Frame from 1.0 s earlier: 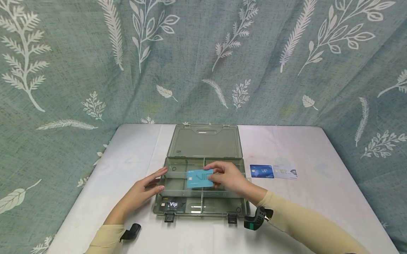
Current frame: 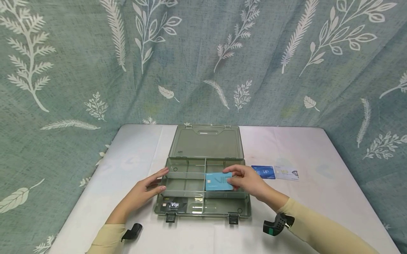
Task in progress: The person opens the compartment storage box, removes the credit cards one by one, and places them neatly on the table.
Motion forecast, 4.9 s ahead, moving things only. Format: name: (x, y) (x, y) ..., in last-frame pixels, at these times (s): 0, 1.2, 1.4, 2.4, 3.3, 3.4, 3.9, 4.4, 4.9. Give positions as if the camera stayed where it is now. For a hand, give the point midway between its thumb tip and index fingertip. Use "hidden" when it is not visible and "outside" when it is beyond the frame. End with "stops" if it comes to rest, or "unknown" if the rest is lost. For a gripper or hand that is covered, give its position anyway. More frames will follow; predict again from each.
teal VIP card: (219, 181) (248, 182) (253, 182) (270, 184) (265, 187) stops
right hand: (217, 176) (245, 177) (250, 177) (267, 178) (262, 184) stops

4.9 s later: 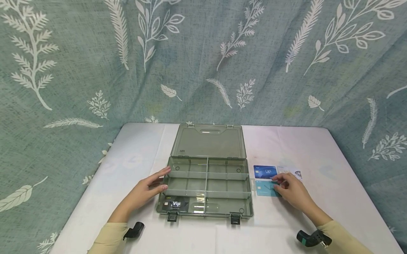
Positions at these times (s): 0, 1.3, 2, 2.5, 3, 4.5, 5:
right hand: (266, 183) (248, 181) (234, 182) (225, 182) (211, 185) (178, 196) (177, 198)

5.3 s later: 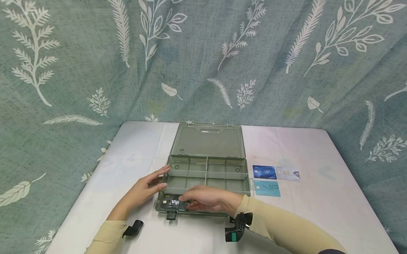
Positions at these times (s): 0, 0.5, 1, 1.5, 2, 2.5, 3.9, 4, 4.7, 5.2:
black VIP card: (174, 202) (174, 202) (173, 201) (170, 200) (168, 199) (167, 198) (168, 199) (169, 199) (173, 199) (179, 198)
right hand: (176, 197) (177, 196) (177, 195) (171, 191) (168, 189) (161, 191) (162, 193) (163, 193) (169, 192) (175, 191)

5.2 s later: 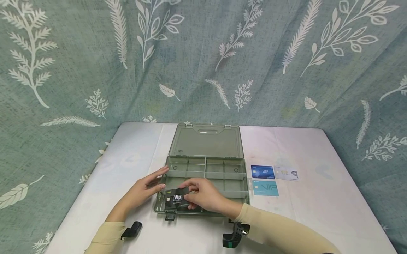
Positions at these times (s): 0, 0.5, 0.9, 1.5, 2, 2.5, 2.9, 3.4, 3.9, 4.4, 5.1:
black VIP card: (177, 198) (184, 195) (192, 192) (206, 189) (219, 187) (233, 185) (244, 183) (259, 182) (274, 183) (287, 186) (291, 189)
right hand: (174, 192) (181, 190) (190, 187) (204, 182) (217, 179) (231, 179) (243, 177) (257, 176) (272, 177) (284, 181) (289, 183)

